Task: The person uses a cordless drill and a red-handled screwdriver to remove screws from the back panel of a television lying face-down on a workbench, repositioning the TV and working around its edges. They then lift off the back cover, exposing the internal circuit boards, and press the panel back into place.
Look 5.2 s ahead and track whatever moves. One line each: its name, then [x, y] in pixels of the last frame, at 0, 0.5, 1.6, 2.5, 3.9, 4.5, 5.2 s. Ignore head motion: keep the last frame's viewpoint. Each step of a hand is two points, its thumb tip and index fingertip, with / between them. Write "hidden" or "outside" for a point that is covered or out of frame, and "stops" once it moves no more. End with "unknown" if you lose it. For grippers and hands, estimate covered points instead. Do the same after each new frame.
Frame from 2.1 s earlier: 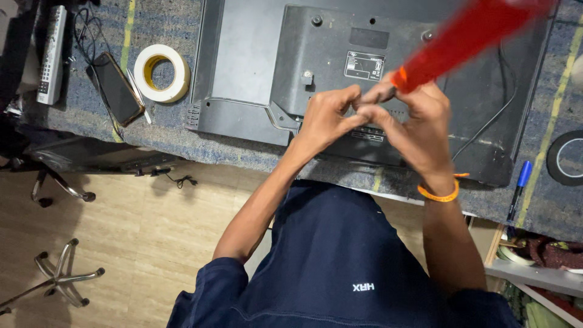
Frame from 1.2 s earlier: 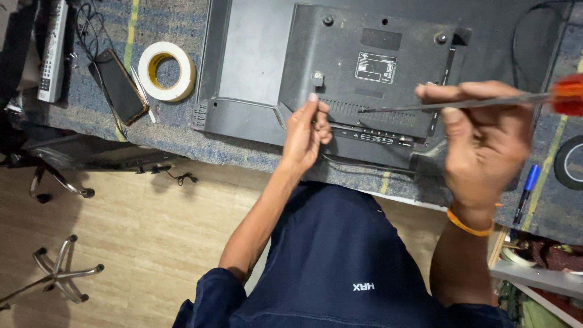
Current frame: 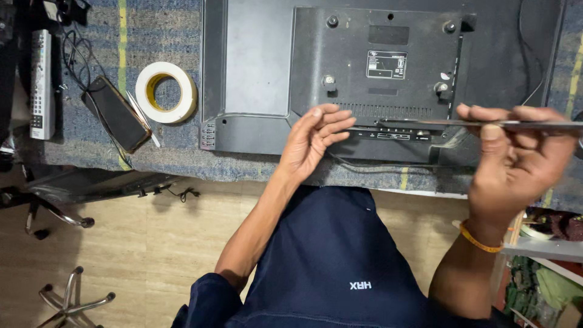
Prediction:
red-handled screwdriver: [515, 125] [489, 120] [386, 110] [373, 84] outside outside outside
left hand: [317, 110]/[335, 108] [317, 114]/[328, 112] [300, 125]/[306, 112] [327, 123]/[309, 112] [251, 76]/[265, 59] [309, 33]/[324, 42] outside
right hand: [492, 130]/[519, 121] [486, 125]/[519, 113] [331, 123]/[339, 115] [323, 111]/[317, 93] outside outside outside

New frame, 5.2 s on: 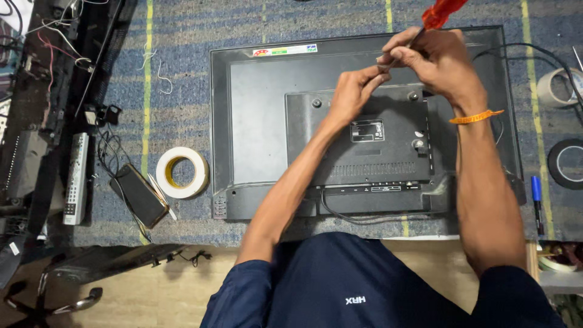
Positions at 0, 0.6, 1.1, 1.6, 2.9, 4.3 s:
red-handled screwdriver: [419, 35] [414, 23] [411, 18] [393, 22] [411, 26] [396, 29]
left hand: [385, 75]/[389, 68] [381, 78]/[381, 66] [383, 67]/[377, 69] [385, 64]/[391, 51] [382, 74]/[379, 73] [372, 80]/[371, 72]
right hand: [394, 49]/[386, 48] outside outside outside outside/[414, 4] [382, 51]/[385, 44]

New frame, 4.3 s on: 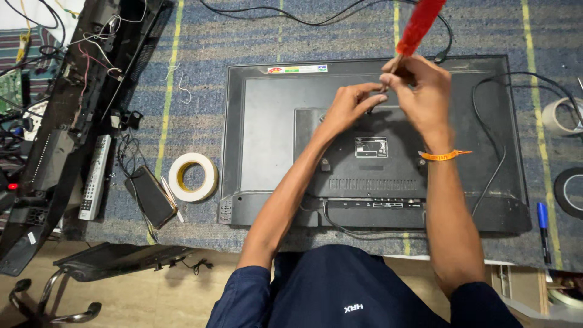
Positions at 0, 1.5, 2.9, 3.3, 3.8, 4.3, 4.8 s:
red-handled screwdriver: [402, 54] [408, 56] [406, 48] [461, 54] [472, 65] [436, 108] [442, 122]
small screw: hidden hidden hidden [371, 110] [354, 90] [203, 89] hidden
left hand: [379, 100]/[378, 92] [384, 102]/[386, 94] [383, 96]/[377, 95] [331, 90]/[343, 101] [341, 92]/[355, 89] [201, 78]/[217, 89] [192, 115]/[195, 112]
right hand: [387, 73]/[390, 68] [387, 75]/[387, 62] [388, 77]/[388, 66] [440, 64]/[444, 49] [459, 67]/[478, 58] [471, 105]/[462, 97] [467, 119]/[479, 109]

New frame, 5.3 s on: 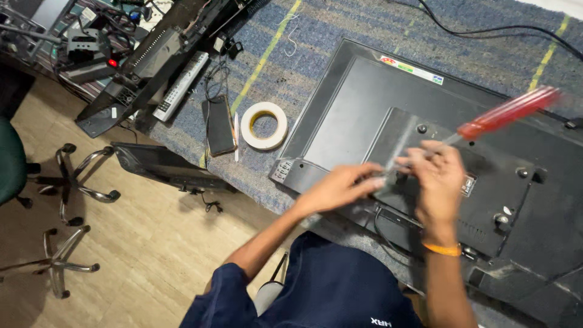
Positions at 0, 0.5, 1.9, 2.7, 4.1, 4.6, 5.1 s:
red-handled screwdriver: [460, 136] [275, 81] [272, 94] stops
black TV back cover: [446, 182] [446, 182] [441, 183] [442, 184] [465, 187] [458, 186] [440, 186]
left hand: [371, 186]/[376, 176] [254, 123]/[250, 116] [381, 214]/[375, 161] [364, 155]/[364, 150] [390, 140]/[386, 141] [387, 146]/[385, 139] [383, 143]/[379, 147]
right hand: [415, 155]/[424, 145] [412, 172]/[412, 163] [462, 259]/[500, 245] [468, 263]/[498, 254] [478, 263]/[519, 255] [490, 257]/[513, 249] [496, 250]/[505, 243]

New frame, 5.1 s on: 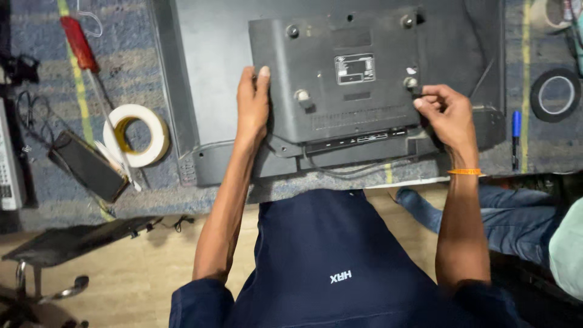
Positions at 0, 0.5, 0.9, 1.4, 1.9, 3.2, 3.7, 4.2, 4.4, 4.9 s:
black TV back cover: [342, 77] [337, 76] [341, 74] [343, 76] [406, 133] [403, 204] [381, 123] [347, 75] [346, 77] [342, 75]
left hand: [266, 70]/[268, 74] [262, 69]/[268, 73] [263, 67]/[269, 75] [263, 77]/[269, 76] [309, 170]/[290, 145] [303, 217]/[289, 194] [284, 156]/[276, 149] [270, 68]/[258, 93] [270, 70]/[256, 92] [268, 76]/[254, 99]
right hand: [416, 103]/[420, 92] [433, 89]/[438, 77] [425, 79]/[432, 74] [433, 72]/[435, 68] [494, 116]/[498, 101] [497, 154]/[488, 152] [472, 113]/[466, 115] [425, 87]/[429, 73] [428, 92]/[435, 78] [421, 89]/[429, 73]

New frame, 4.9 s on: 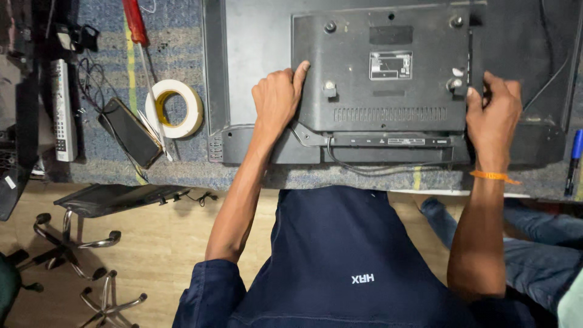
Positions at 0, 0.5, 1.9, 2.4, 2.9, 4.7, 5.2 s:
left hand: [306, 65]/[290, 87] [304, 70]/[286, 88] [330, 41]/[323, 14] [333, 39]/[325, 12] [332, 36]/[326, 10] unknown
right hand: [472, 95]/[484, 78] [468, 102]/[481, 85] [330, 138]/[345, 88] [403, 93]/[418, 69] [402, 87]/[407, 68] [440, 140]/[467, 102] [333, 150]/[352, 115]

